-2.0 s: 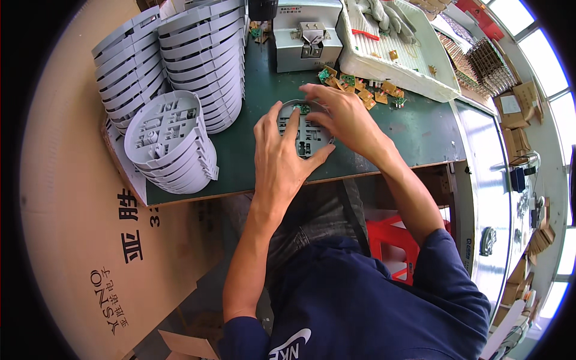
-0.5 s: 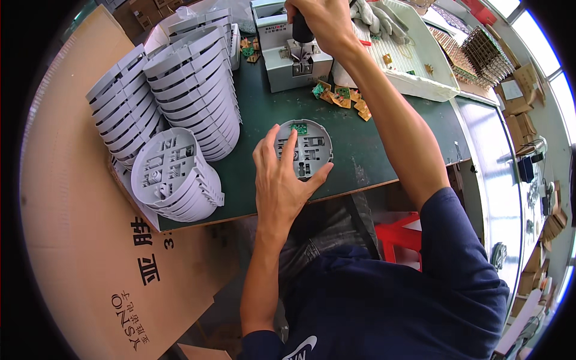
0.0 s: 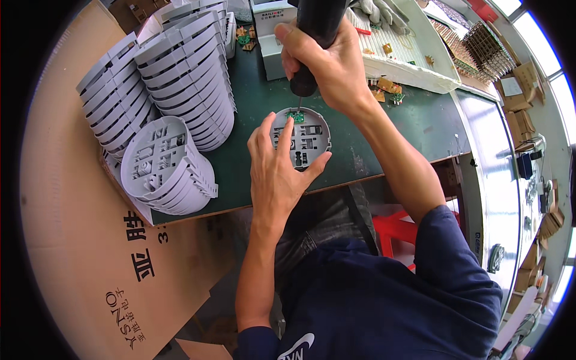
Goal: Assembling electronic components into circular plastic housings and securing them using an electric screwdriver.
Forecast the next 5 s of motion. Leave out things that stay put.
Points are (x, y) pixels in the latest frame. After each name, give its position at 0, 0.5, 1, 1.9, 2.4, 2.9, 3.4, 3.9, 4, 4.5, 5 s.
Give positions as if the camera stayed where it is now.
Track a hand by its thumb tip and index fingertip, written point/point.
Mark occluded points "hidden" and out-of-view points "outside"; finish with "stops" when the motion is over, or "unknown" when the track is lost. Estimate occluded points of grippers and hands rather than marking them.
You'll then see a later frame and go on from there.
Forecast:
black electric screwdriver: (314, 36) (305, 44) (289, 40) outside stops
round gray plastic housing: (300, 138) (302, 138) (299, 138) (298, 142) (507, 152) (510, 203) stops
round gray plastic housing: (155, 157) (155, 157) (155, 157) (155, 149) (272, 141) (281, 136) (290, 142) stops
small green circuit board: hidden hidden hidden hidden hidden hidden hidden (365, 116) (357, 122) (330, 136) (342, 148)
left hand: (327, 155)/(288, 123) (327, 156)/(289, 124) (325, 153)/(287, 122) (196, 157)/(136, 136) (203, 138)/(279, 108) (229, 126)/(288, 116) (320, 157)/(281, 119) (323, 144)/(314, 120) (337, 138)/(327, 117) (321, 138)/(324, 134) (328, 154)/(328, 144)
right hand: (279, 26)/(292, 31) (269, 48)/(279, 40) (254, 56)/(260, 42) (304, 185)/(295, 145) (493, 143)/(496, 139) (506, 154)/(511, 146) (358, 104)/(372, 92) (369, 118)/(366, 106) (364, 126)/(358, 111) (339, 147)/(332, 122) (340, 161)/(333, 137)

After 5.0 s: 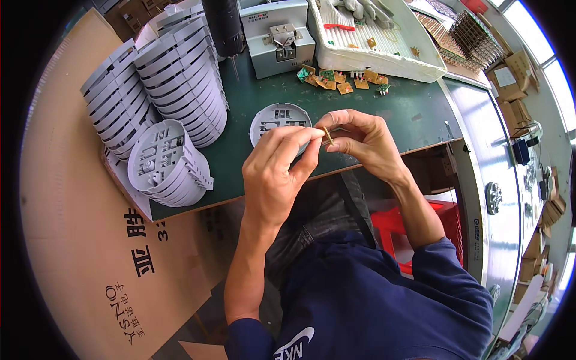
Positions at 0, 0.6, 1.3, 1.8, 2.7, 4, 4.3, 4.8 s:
black electric screwdriver: (225, 26) (225, 26) (225, 26) (225, 26) (225, 26) (282, 35) (277, 43) (270, 47)
small green circuit board: (328, 135) (330, 136) (319, 126) (284, 110) stops
left hand: (314, 141)/(313, 131) (313, 146)/(314, 135) (310, 152)/(295, 129) (308, 150)/(265, 110) (310, 145)/(271, 115) stops
right hand: (327, 148)/(319, 125) (329, 155)/(320, 128) (319, 141)/(312, 118) (292, 115)/(287, 99) (281, 72)/(281, 49) (252, 20)/(259, 23) (247, 33)/(251, 17) (238, 48)/(249, 40)

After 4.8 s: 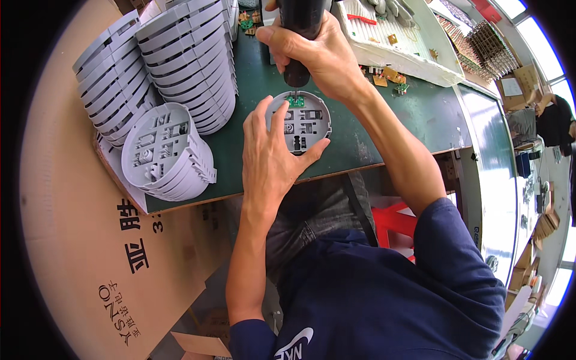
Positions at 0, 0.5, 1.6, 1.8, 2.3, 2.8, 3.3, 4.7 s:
black electric screwdriver: (301, 31) (296, 8) outside stops
round gray plastic housing: (299, 122) (296, 125) (426, 112) (491, 137) (505, 249) stops
round gray plastic housing: (157, 144) (157, 144) (237, 142) (265, 130) (281, 124) (299, 123) stops
small green circuit board: hidden hidden hidden hidden hidden hidden (329, 128) (310, 98)
left hand: (322, 142)/(284, 104) (323, 152)/(277, 110) (141, 159)/(235, 89) (187, 127)/(275, 94) (251, 121)/(280, 101) (323, 140)/(289, 102) (320, 120)/(332, 116) (316, 151)/(277, 91)
right hand: (259, 29)/(270, 21) (252, 18)/outside (426, 114)/(430, 95) (495, 134)/(496, 129) (477, 124)/(479, 108) (352, 90)/(363, 75) (332, 148)/(334, 105) (317, 107)/(313, 87)

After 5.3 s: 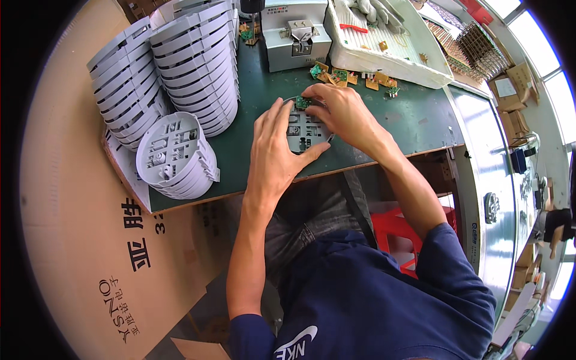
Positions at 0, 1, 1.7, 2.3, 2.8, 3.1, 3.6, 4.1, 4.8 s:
black electric screwdriver: (252, 7) (252, 7) outside (329, 24) (323, 31) (317, 34) (308, 32) (307, 11) outside
round gray plastic housing: (303, 126) (305, 125) (304, 125) (303, 125) (304, 126) (305, 126) (303, 126) (304, 125) (362, 117)
round gray plastic housing: (168, 148) (168, 148) (168, 148) (168, 148) (168, 148) (168, 148) (168, 148) (172, 147) (218, 148)
right hand: (309, 108)/(307, 92) (300, 8)/outside outside (292, 8)/outside (292, 15)/(288, 3) (286, 24)/(292, 30) (271, 23)/(284, 31) (288, 10)/(289, 4) (382, 132)/(378, 116)

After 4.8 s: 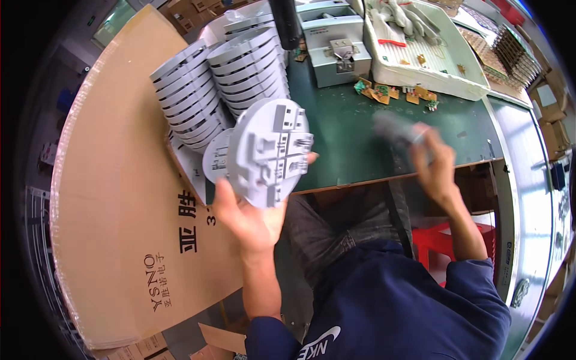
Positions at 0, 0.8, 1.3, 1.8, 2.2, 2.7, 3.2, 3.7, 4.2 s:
round gray plastic housing: (399, 130) (472, 162) (529, 199) stops
round gray plastic housing: (270, 153) (326, 132) (345, 140) (347, 141) stops
small green circuit board: hidden hidden hidden (385, 104) (371, 106) (376, 123) (382, 125) (354, 116) (348, 121)
left hand: (221, 175)/(262, 115) (282, 124)/(327, 118) (367, 151)/(336, 120) (363, 121)/(351, 101) (370, 109)/(369, 101) (363, 126)/(363, 115) (362, 138)/(359, 124) (361, 159)/(325, 116) (370, 158)/(340, 122)
right hand: (421, 145)/(417, 129) (525, 149)/(528, 139) (380, 100)/(385, 83) (389, 106)/(391, 103) (376, 119)/(375, 103) (374, 133)/(369, 110) (377, 143)/(371, 118) (361, 127)/(357, 108) (355, 127)/(350, 109)

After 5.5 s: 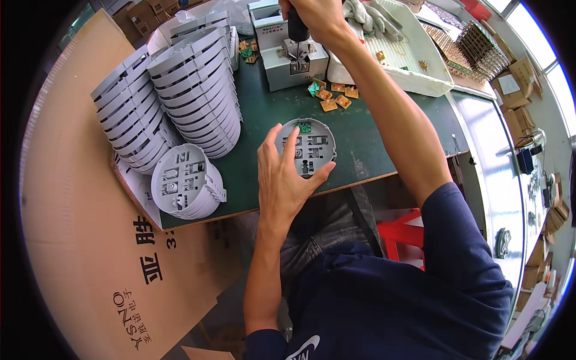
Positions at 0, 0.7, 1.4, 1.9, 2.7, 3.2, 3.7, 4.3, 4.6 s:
black electric screwdriver: (299, 20) (314, 60) (298, 62) (267, 38) (244, 34) stops
round gray plastic housing: (305, 148) (305, 148) (305, 148) (301, 149) (377, 121) (491, 162) (502, 189) stops
round gray plastic housing: (179, 178) (179, 178) (179, 178) (181, 180) (209, 167) (247, 149) (247, 151) (288, 143) (305, 148)
small green circuit board: hidden hidden hidden hidden hidden hidden hidden (348, 99) (346, 114)
left hand: (331, 164)/(293, 132) (330, 163)/(292, 131) (328, 161)/(292, 130) (211, 180)/(161, 168) (149, 188)/(205, 136) (195, 150)/(249, 127) (198, 150)/(246, 129) (318, 156)/(277, 126) (340, 158)/(303, 121)
right hand: outside (284, 37)/(280, 25) (264, 49)/(277, 51) (239, 4)/(246, 8) (394, 123)/(396, 105) (502, 162)/(510, 163) (346, 114)/(339, 94) (353, 99)/(344, 88) (355, 113)/(339, 100)

